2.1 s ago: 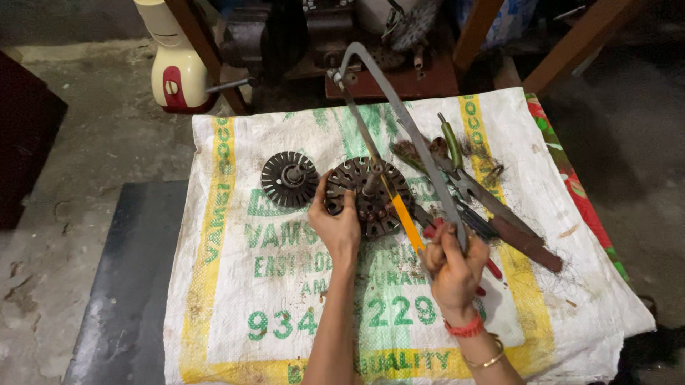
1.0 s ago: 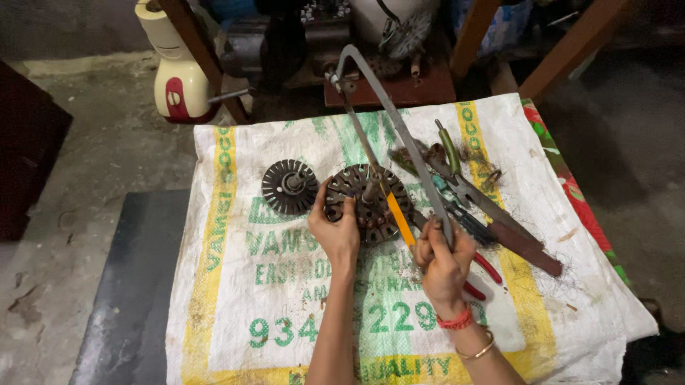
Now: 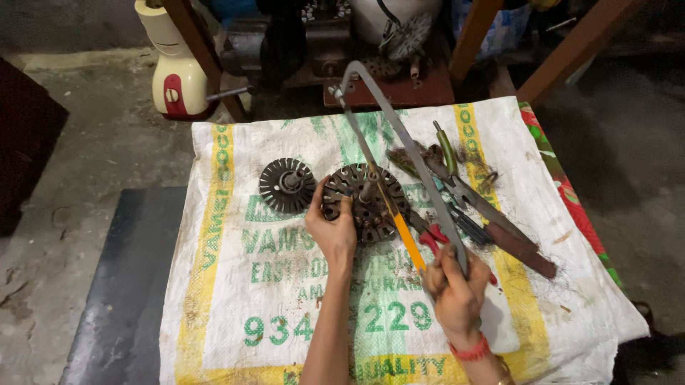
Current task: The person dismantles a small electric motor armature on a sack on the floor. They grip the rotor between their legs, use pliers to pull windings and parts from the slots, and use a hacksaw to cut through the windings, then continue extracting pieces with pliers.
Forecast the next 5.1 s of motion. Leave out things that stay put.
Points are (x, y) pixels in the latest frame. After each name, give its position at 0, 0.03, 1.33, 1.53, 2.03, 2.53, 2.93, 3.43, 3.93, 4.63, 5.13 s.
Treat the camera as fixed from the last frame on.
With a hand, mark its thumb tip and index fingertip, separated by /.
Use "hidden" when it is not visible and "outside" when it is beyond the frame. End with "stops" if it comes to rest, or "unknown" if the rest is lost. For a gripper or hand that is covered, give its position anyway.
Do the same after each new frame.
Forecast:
hacksaw with grey frame and orange blade: (407, 180) (404, 175) (392, 148) (400, 171) (400, 166) (395, 157) (388, 148) stops
right hand: (449, 251)/(439, 264) (445, 244)/(435, 258) (426, 211)/(418, 226) (440, 242)/(432, 257) (442, 232)/(429, 245) (434, 227)/(426, 242) (427, 208)/(417, 225) (431, 219)/(420, 235) (430, 219)/(419, 237) (427, 221)/(418, 239) (427, 215)/(420, 233)

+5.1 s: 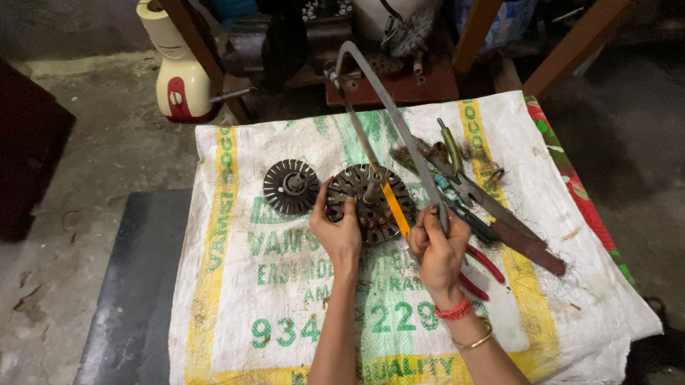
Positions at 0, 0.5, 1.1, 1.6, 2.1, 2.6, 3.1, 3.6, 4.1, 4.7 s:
hacksaw with grey frame and orange blade: (395, 150) (403, 162) (446, 148) (456, 156) (445, 149) stops
red-handled pliers: (467, 258) (467, 258) (467, 258) (467, 258) (453, 232) (422, 155) (458, 161) (425, 162) (426, 174) (451, 171)
left hand: (351, 201)/(332, 179) (351, 202)/(332, 179) (350, 200)/(331, 177) (349, 196)/(325, 185) (350, 176)/(339, 171) (353, 180)/(350, 163) (348, 185)/(342, 167) stops
right hand: (433, 212)/(426, 231) (450, 223)/(438, 243) (525, 162)/(514, 177) (501, 235)/(515, 212) (463, 273)/(472, 223) (419, 172)/(416, 139) (490, 161)/(492, 121) (457, 169)/(453, 102) (449, 163)/(454, 143) (506, 144)/(496, 140)

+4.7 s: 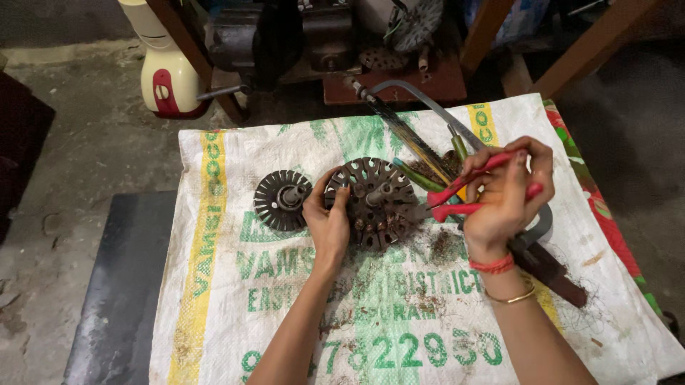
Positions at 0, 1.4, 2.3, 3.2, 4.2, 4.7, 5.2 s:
red-handled pliers: (466, 195) (436, 183) (461, 201) (440, 189) (456, 204) (447, 193) (442, 191)
right hand: (519, 152)/(507, 147) (466, 170)/(453, 107) (497, 159)/(485, 153) (476, 192)/(465, 109) (489, 181)/(474, 169) (502, 180)/(477, 157) (483, 200)/(475, 107)

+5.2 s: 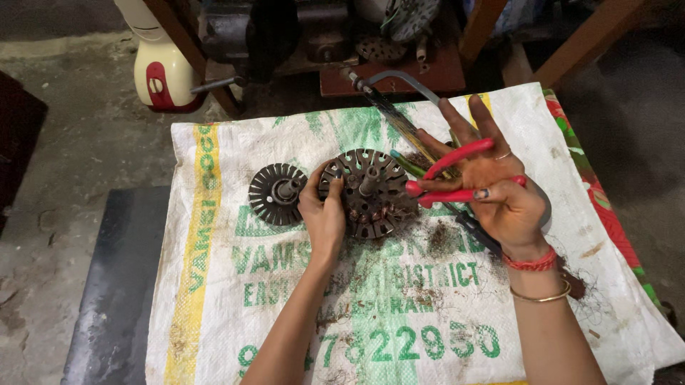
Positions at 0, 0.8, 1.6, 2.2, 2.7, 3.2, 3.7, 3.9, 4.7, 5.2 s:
red-handled pliers: (440, 184) (440, 196) (450, 192) (470, 180) (439, 187) (437, 195) (449, 196) (442, 202) (476, 189) (533, 174)
left hand: (336, 179)/(327, 162) (345, 182)/(335, 156) (339, 176)/(325, 162) (340, 175)/(327, 162) (340, 177)/(325, 162) (347, 180)/(337, 157) (351, 178)/(340, 155) (352, 180)/(341, 157) (350, 176)/(338, 157) (345, 176)/(336, 156)
right hand: (481, 193)/(473, 97) (472, 161)/(456, 158) (512, 164)/(493, 155) (541, 155)/(539, 104) (487, 185)/(501, 95) (472, 173)/(456, 151) (496, 166)/(476, 166) (483, 184)/(467, 177) (538, 162)/(516, 162) (610, 156)/(596, 144)

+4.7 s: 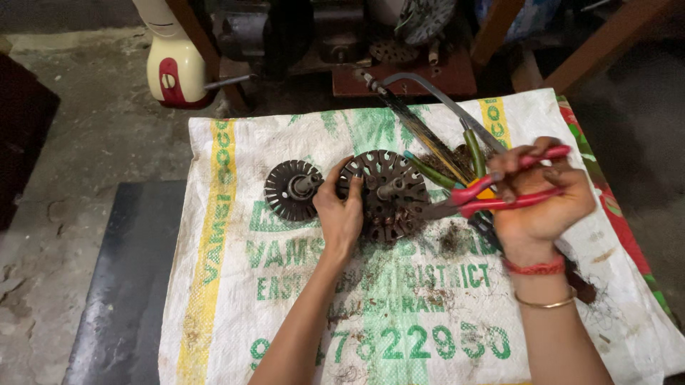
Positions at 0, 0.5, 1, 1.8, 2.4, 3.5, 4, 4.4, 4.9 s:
red-handled pliers: (485, 192) (542, 179) (450, 187) (459, 202) (450, 199) (449, 198) (463, 188) (442, 190) (447, 190)
left hand: (359, 176)/(347, 157) (354, 176)/(345, 156) (359, 177)/(348, 155) (356, 181)/(339, 155) (390, 323)/(375, 269) (381, 345)/(370, 283) (390, 212)/(373, 154) (379, 212)/(370, 163) (381, 213)/(377, 175)
right hand: (548, 167)/(527, 167) (620, 164)/(606, 152) (502, 177)/(484, 122) (496, 172)/(472, 164) (482, 171)/(460, 162) (480, 170)/(457, 161) (515, 173)/(495, 145) (478, 194)/(470, 119) (482, 191)/(478, 109)

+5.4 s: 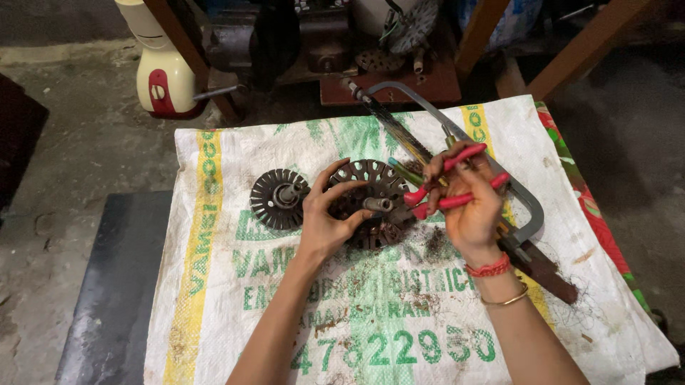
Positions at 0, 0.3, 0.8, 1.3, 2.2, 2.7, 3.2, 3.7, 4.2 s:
red-handled pliers: (436, 194) (457, 204) (461, 199) (436, 199) (468, 204) (455, 220) (443, 260) (460, 259) (446, 270)
left hand: (370, 217)/(366, 184) (370, 218)/(367, 194) (370, 218)/(368, 195) (370, 219)/(368, 195) (369, 217)/(369, 193) (371, 217)/(369, 195) (370, 210)/(364, 189) (371, 202)/(362, 184) (372, 202)/(363, 182)
right hand: (463, 166)/(450, 151) (497, 166)/(476, 168) (510, 169)/(487, 147) (461, 193)/(450, 125) (495, 184)/(476, 173) (474, 230)/(466, 202) (446, 311)/(453, 250) (456, 267)/(451, 238) (450, 304)/(420, 265)

